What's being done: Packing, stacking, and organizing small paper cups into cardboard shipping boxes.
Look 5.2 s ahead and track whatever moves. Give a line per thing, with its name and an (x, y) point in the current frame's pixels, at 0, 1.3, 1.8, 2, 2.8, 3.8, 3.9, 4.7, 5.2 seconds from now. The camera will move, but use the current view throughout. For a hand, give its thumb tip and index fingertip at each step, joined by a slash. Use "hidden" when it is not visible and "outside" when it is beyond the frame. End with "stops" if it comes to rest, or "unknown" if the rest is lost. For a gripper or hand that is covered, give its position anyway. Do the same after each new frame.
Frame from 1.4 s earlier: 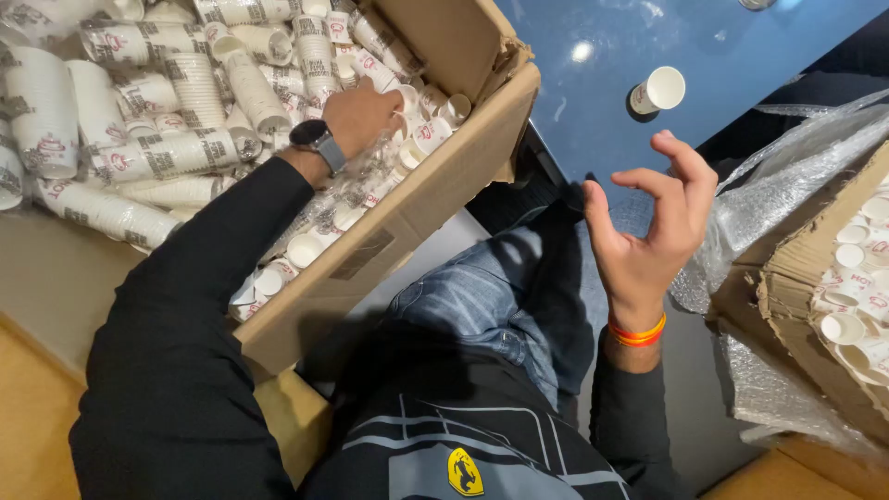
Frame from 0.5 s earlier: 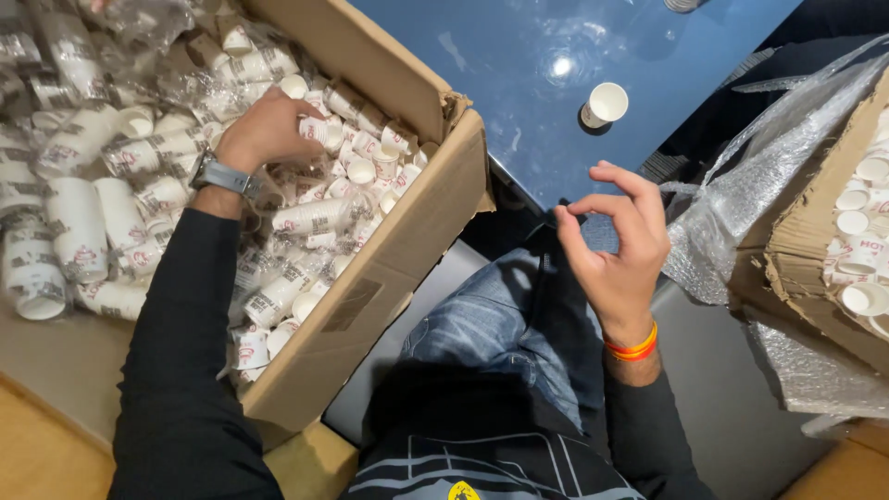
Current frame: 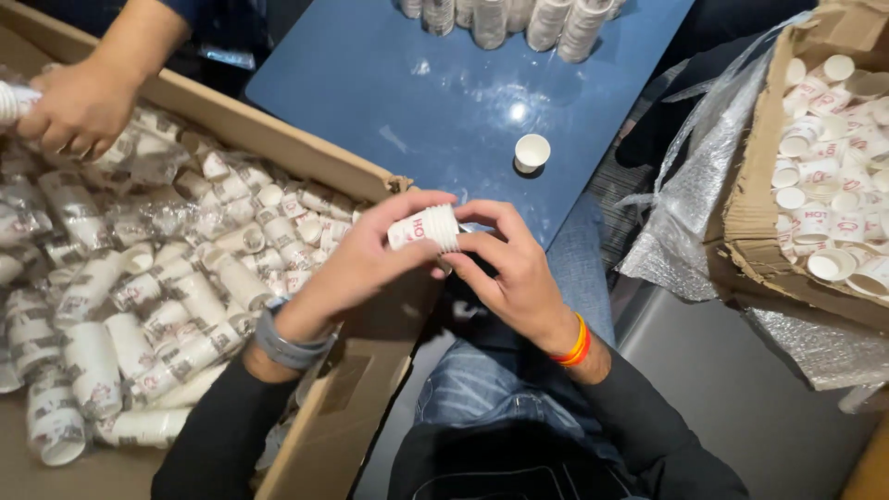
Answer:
short bunch of nested paper cups: (424, 231) (485, 195) (482, 194) (483, 196) (493, 205) hidden hidden hidden hidden
small bunch of HOT paper cups: hidden hidden hidden hidden hidden hidden hidden (302, 164) (452, 212)
left hand: (435, 243)/(446, 198) (514, 203)/(501, 173) (501, 189)/(495, 169) (502, 189)/(499, 170) (500, 188)/(508, 168) (342, 247)/(331, 235) (347, 243)/(339, 237) (295, 172)/(281, 165) (459, 228)/(423, 214)
right hand: (447, 264)/(451, 229) (525, 218)/(521, 183) (567, 154)/(569, 141) (554, 184)/(548, 148) (563, 170)/(559, 158) (559, 204)/(566, 160) (566, 221)/(572, 182) (559, 244)/(565, 228) (531, 210)/(529, 167)

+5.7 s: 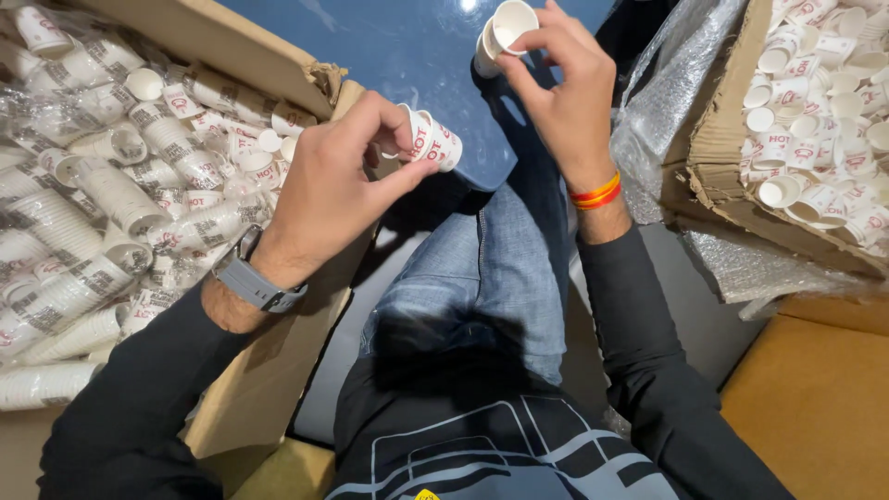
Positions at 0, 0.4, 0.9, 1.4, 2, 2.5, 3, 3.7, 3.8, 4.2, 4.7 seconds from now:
small bunch of HOT paper cups: (429, 140) (436, 141) (410, 99) (425, 109) (434, 145) (537, 32) hidden hidden hidden hidden hidden
white paper cup with red print: (510, 31) (505, 66) hidden hidden hidden hidden hidden hidden hidden hidden hidden
white paper cup with red print: hidden hidden (554, 40) (503, 46) (499, 63) hidden hidden hidden hidden hidden hidden
small bunch of HOT paper cups: hidden hidden hidden hidden hidden hidden hidden hidden hidden (184, 92) (417, 186)
left hand: (431, 162)/(399, 140) (441, 171)/(402, 140) (411, 126)/(387, 97) (415, 134)/(392, 111) (431, 160)/(394, 127) (179, 40)/(157, 21) (217, 148)/(223, 129) (275, 154)/(271, 138) (254, 152)/(258, 135) (176, 124)/(164, 96) (395, 208)/(417, 185)
right hand: (505, 57)/(524, 43) (480, 154)/(517, 81) (527, 76)/(563, 41) (510, 82)/(529, 49) (448, 203)/(451, 134) (516, 70)/(558, 38) (519, 104)/(549, 60) (488, 184)/(505, 151) (494, 190)/(512, 157) (494, 199)/(514, 170) (434, 228)/(431, 160)

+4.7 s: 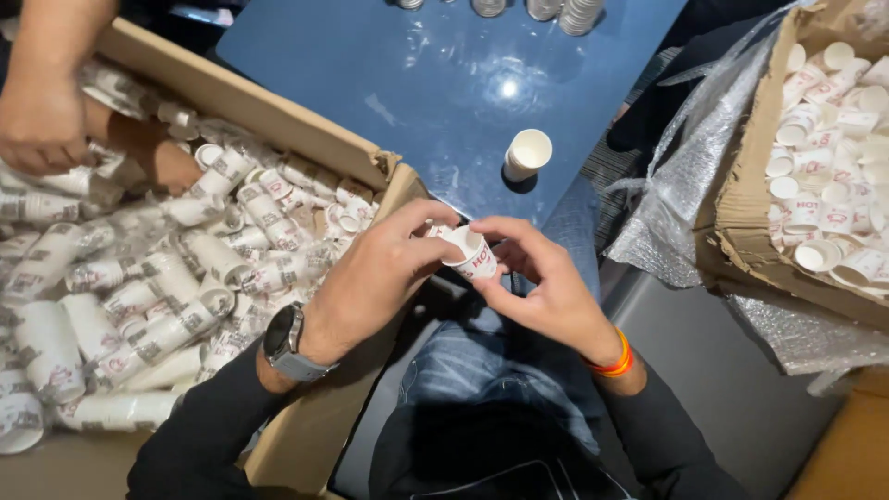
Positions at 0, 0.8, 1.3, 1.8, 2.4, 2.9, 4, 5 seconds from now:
small bunch of HOT paper cups: (463, 250) (459, 215) (457, 216) (462, 212) (530, 151) (523, 149) hidden hidden
white paper cup with red print: hidden hidden (519, 187) (527, 145) hidden hidden hidden hidden
left hand: (444, 269)/(462, 250) (458, 242)/(449, 175) (461, 247)/(469, 208) (445, 231)/(469, 194) (453, 248)/(446, 199) (291, 228)/(286, 196) (313, 215)/(284, 196) (249, 208)/(215, 182)
right hand: (478, 285)/(474, 228) (515, 187)/(543, 147) (513, 217)/(505, 180) (523, 169)/(542, 143) (523, 173)/(550, 157) (516, 171)/(540, 127) (574, 254)/(588, 232) (576, 270)/(592, 252)

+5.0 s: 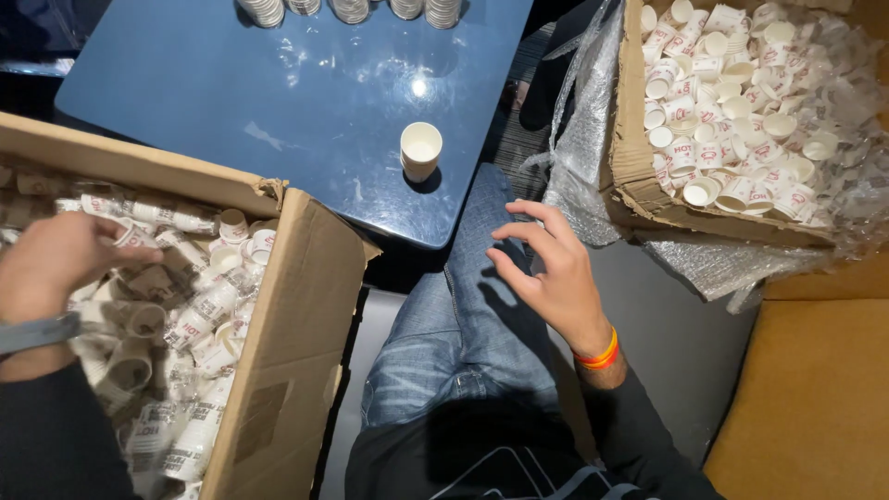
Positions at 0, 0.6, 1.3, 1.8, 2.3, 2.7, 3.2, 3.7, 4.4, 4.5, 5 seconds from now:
white paper cup with red print: (133, 237) (396, 284) (422, 142) hidden hidden hidden hidden hidden hidden hidden hidden
small bunch of HOT paper cups: hidden hidden hidden hidden hidden (110, 173) (397, 248) (375, 220) (441, 128) (448, 125) hidden
white paper cup with red print: hidden hidden hidden hidden hidden hidden (418, 244) (420, 112) hidden hidden hidden
left hand: (160, 264)/(116, 244) (367, 314)/(338, 258) (229, 238)/(198, 214) (180, 240)/(178, 214) (249, 222)/(217, 215) (80, 153)/(109, 146) (386, 261)/(396, 225) (376, 239)/(378, 192) (284, 193)/(271, 158) (164, 151)/(143, 136) (253, 257)/(238, 238)
right hand: (493, 255)/(502, 235) (406, 324)/(405, 296) (435, 174)/(433, 123) (467, 202)/(475, 175) (461, 229)/(464, 203) (448, 252)/(452, 230) (422, 275)/(426, 256) (425, 140)/(427, 116) (440, 148)/(440, 117) (437, 141)/(429, 110) (432, 169)/(449, 81)

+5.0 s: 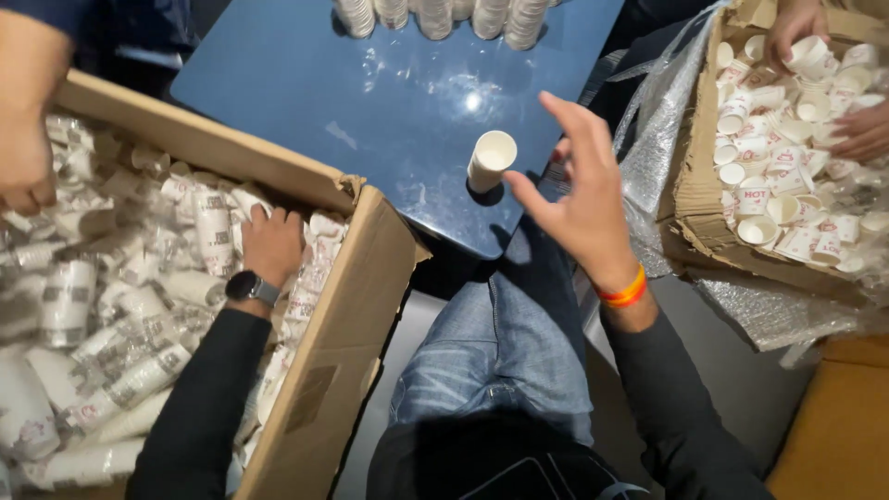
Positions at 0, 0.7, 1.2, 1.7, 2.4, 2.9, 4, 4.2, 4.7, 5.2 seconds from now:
short bunch of nested paper cups: hidden hidden hidden hidden (220, 186) (431, 256) (422, 249) stops
white paper cup with red print: hidden hidden hidden hidden hidden hidden (452, 224) (517, 125) (486, 156) hidden
left hand: (305, 245)/(294, 225) (304, 235)/(299, 227) (288, 224)/(258, 187) (289, 212)/(270, 201) (234, 206)/(205, 207) (459, 287)/(449, 228) (450, 261)/(445, 234) stops
right hand: (509, 179)/(542, 97) (505, 318)/(512, 281) (481, 328)/(481, 291) (474, 330)/(473, 292) (480, 318)/(481, 281) (468, 269)/(465, 254) (477, 250)/(473, 237) (538, 144)/(540, 130) (466, 255)/(456, 223) (528, 156)/(532, 141)

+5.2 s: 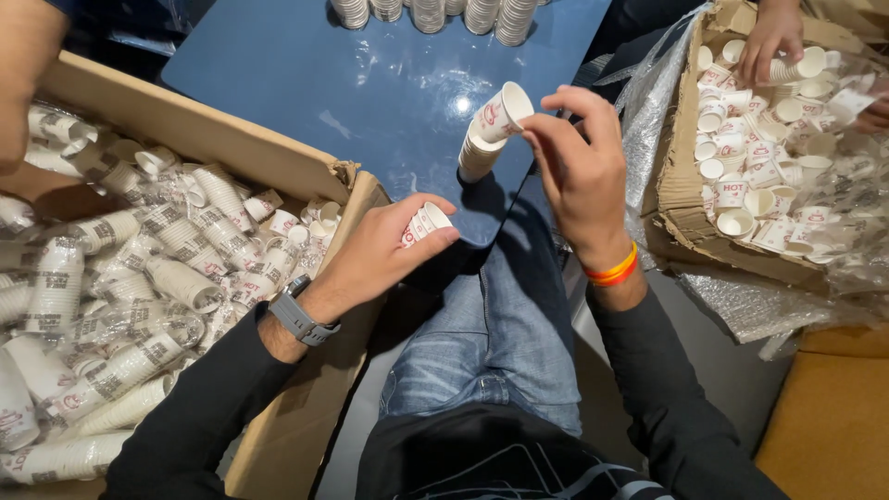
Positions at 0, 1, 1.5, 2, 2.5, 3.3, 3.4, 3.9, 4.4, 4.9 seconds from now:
upright stack of white paper cups: (479, 154) (479, 154) (479, 154) (479, 154) (479, 154) (501, 140) (506, 142) (490, 136) (488, 143) (488, 143)
short bunch of nested paper cups: (425, 226) (417, 227) (429, 219) (434, 222) (524, 117) hidden hidden hidden hidden hidden
white paper cup with red print: hidden (503, 110) (484, 127) hidden hidden hidden hidden hidden hidden hidden
left hand: (451, 235)/(448, 211) (448, 230)/(448, 198) (446, 227)/(442, 172) (453, 244)/(451, 183) (544, 136)/(529, 83) (520, 152)/(524, 107) (524, 164)/(525, 112) (509, 163)/(492, 118) (518, 152)/(473, 67) (212, 175)/(209, 204)
right hand: (525, 136)/(530, 120) (521, 134)/(522, 117) (464, 241)/(454, 224) (535, 139)/(520, 117) (508, 277)/(529, 238) (517, 279)/(534, 245) stops

